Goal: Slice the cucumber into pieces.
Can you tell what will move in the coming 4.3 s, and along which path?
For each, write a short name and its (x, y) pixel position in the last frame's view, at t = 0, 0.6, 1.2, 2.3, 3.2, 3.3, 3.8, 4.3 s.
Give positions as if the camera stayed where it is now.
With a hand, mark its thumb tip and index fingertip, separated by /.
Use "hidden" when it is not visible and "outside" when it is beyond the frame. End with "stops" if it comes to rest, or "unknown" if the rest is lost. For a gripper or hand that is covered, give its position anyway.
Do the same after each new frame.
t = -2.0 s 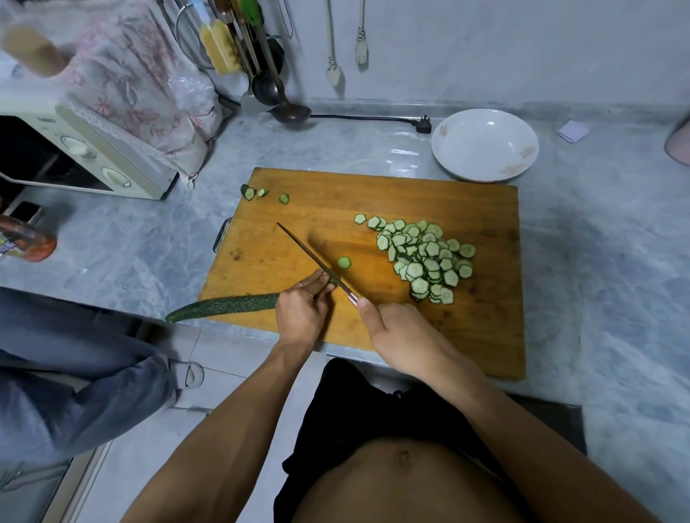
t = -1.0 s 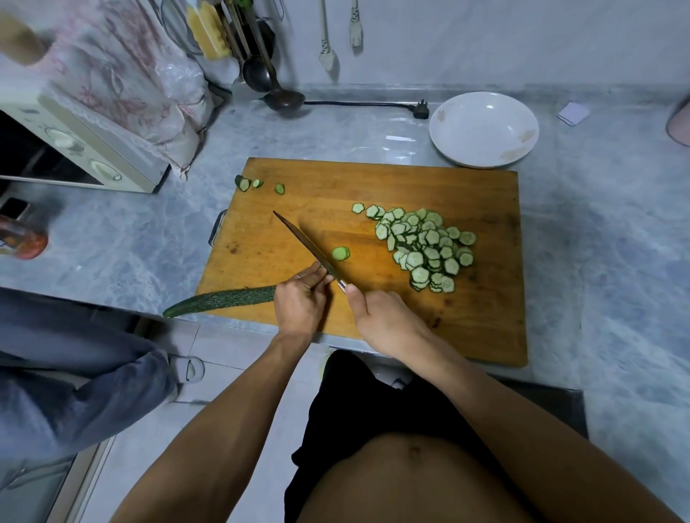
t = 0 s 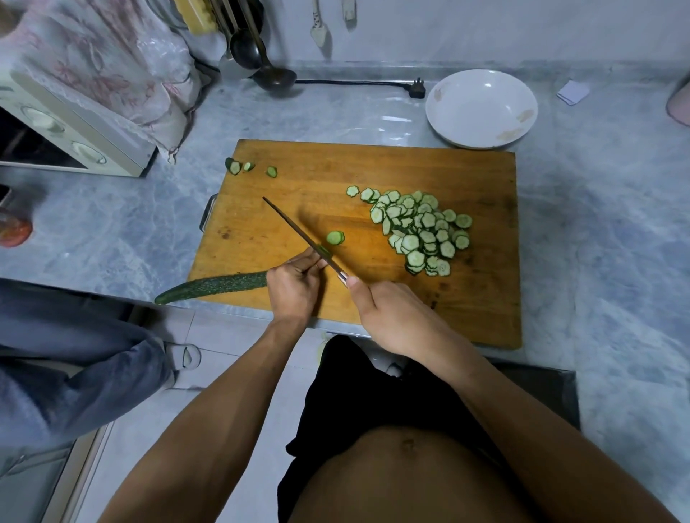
right hand: (349, 272)/(368, 321) (338, 266)/(355, 312) (347, 276)/(362, 327) (351, 276)/(377, 322) (342, 267)/(364, 316) (335, 266)/(356, 313) (345, 273)/(369, 321) (339, 282)/(364, 330)

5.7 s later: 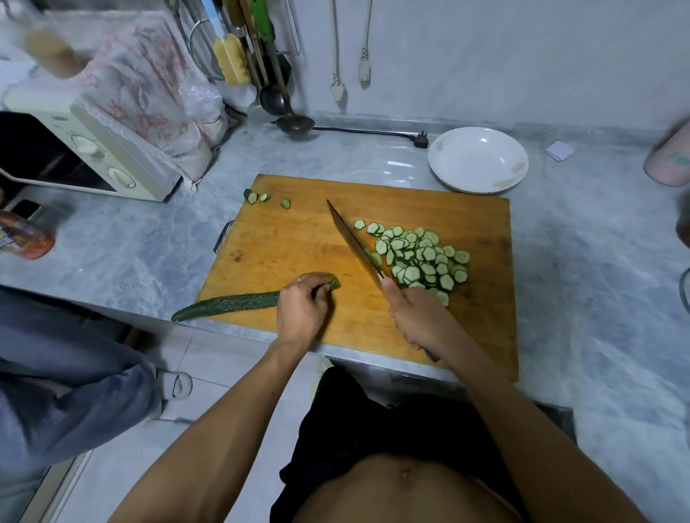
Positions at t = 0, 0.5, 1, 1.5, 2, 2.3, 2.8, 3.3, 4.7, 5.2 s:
kitchen cleaver: (359, 246) (369, 278) (368, 263) (350, 257) (334, 275) (335, 270) (338, 264) (329, 257) (326, 260) (332, 265)
left hand: (322, 288)/(330, 278) (363, 277)/(375, 278) (346, 252)/(368, 241) (325, 292)/(327, 285) (331, 302)/(338, 298) (333, 295)/(340, 292) (337, 293)/(341, 283) (336, 295)/(342, 285) stops
right hand: (382, 274)/(391, 321) (384, 311)/(412, 320) (393, 301)/(422, 332) (385, 292)/(396, 333) (370, 308)/(402, 341) (372, 304)/(400, 340) (373, 294)/(399, 335) (360, 284)/(385, 323) (356, 289)/(375, 328) (369, 295)/(390, 337)

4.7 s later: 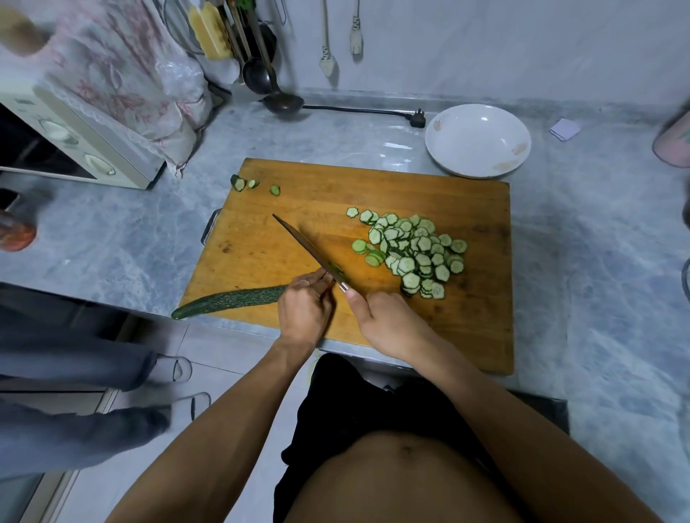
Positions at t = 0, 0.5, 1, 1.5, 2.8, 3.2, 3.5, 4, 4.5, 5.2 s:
kitchen cleaver: (315, 254) (321, 261) (320, 265) (315, 259) (320, 271) (316, 267) (314, 258) (346, 239) (317, 263) (318, 259)
right hand: (347, 285)/(367, 325) (360, 292)/(382, 335) (356, 299)/(377, 341) (348, 290)/(366, 334) (356, 309)/(377, 353) (349, 305)/(365, 350) (338, 294)/(352, 341) (369, 276)/(383, 325) (353, 301)/(375, 343) (348, 294)/(366, 337)

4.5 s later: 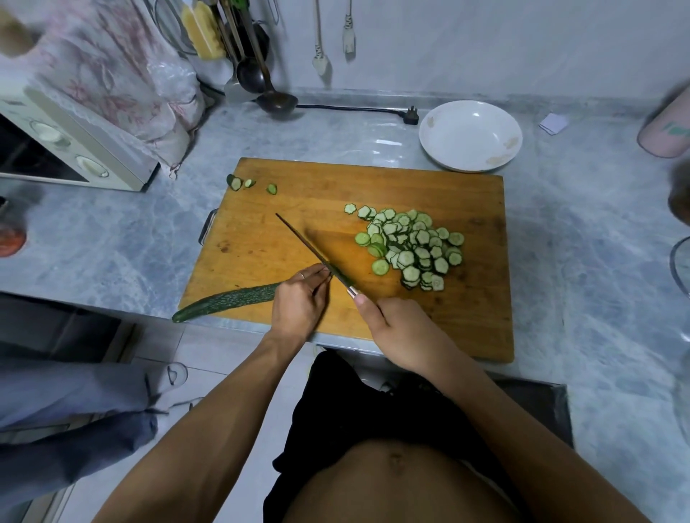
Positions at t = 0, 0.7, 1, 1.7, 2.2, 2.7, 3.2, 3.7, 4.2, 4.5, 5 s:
kitchen cleaver: (320, 257) (320, 253) (325, 241) (332, 253) (329, 256) (343, 241) (331, 261) (329, 258) (337, 241) (342, 239) (329, 263)
right hand: (357, 294)/(380, 334) (352, 287)/(371, 329) (356, 276)/(374, 319) (369, 289)/(390, 331) (364, 287)/(382, 328) (370, 276)/(390, 319) (366, 296)/(387, 333) (365, 293)/(383, 333) (366, 277)/(384, 320) (373, 277)/(392, 319) (364, 295)/(384, 336)

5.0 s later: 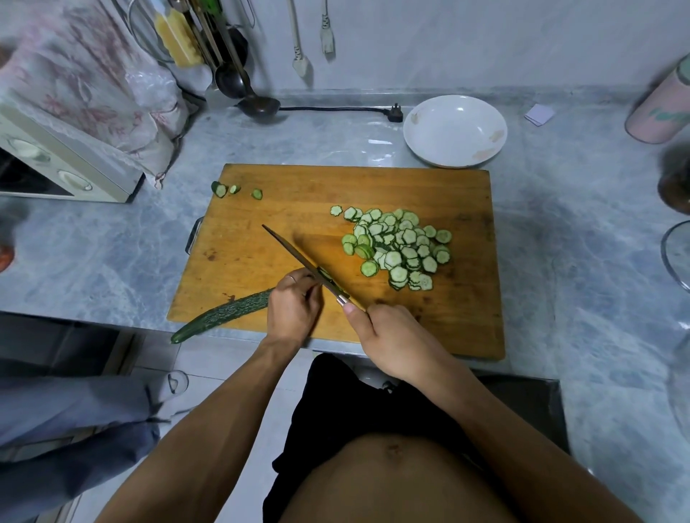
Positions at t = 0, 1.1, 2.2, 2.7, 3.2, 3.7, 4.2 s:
kitchen cleaver: (310, 269) (328, 250) (341, 283) (350, 267) (334, 246) (308, 282) (312, 278)
long green cucumber: (248, 304) (243, 311) (243, 311) (243, 311) (250, 316) (254, 333) (254, 332)
left hand: (312, 290)/(318, 284) (298, 267)/(308, 256) (354, 262)/(379, 256) (286, 274)/(304, 260) (314, 289)/(317, 275) (309, 297)/(320, 289) (310, 296)/(319, 290)
right hand: (347, 300)/(369, 340) (362, 285)/(390, 313) (362, 319)/(397, 316) (373, 306)/(403, 316) (370, 286)/(396, 325) (351, 317)/(386, 346) (355, 314)/(388, 345)

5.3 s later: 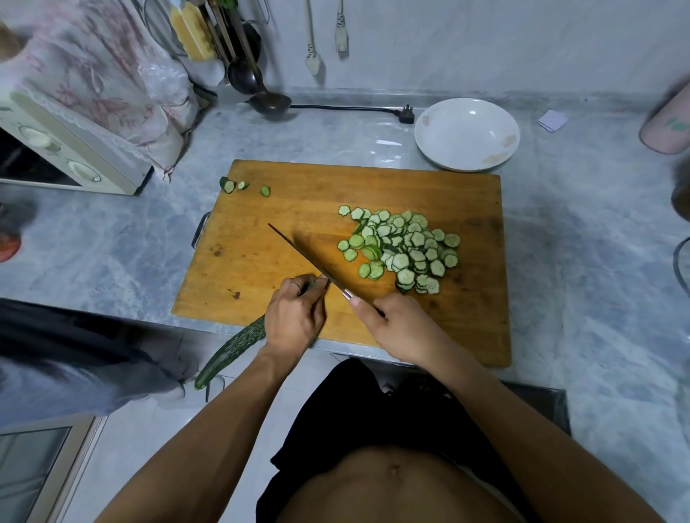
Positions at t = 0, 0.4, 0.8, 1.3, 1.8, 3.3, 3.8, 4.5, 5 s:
kitchen cleaver: (314, 263) (324, 264) (315, 275) (309, 269) (336, 250) (304, 268) (335, 257) (315, 280) (309, 273)
left hand: (316, 295)/(326, 279) (318, 294)/(325, 281) (317, 295)/(322, 286) (315, 298)/(323, 287) (320, 297)/(324, 286) (317, 295)/(320, 292) (316, 295)/(317, 284) (317, 299)/(320, 295) (317, 297)/(318, 295)
right hand: (350, 295)/(385, 331) (362, 299)/(391, 333) (356, 309)/(391, 343) (346, 305)/(370, 342) (370, 289)/(394, 328) (338, 299)/(363, 335) (370, 293)/(398, 333) (358, 314)/(386, 352) (346, 305)/(362, 336)

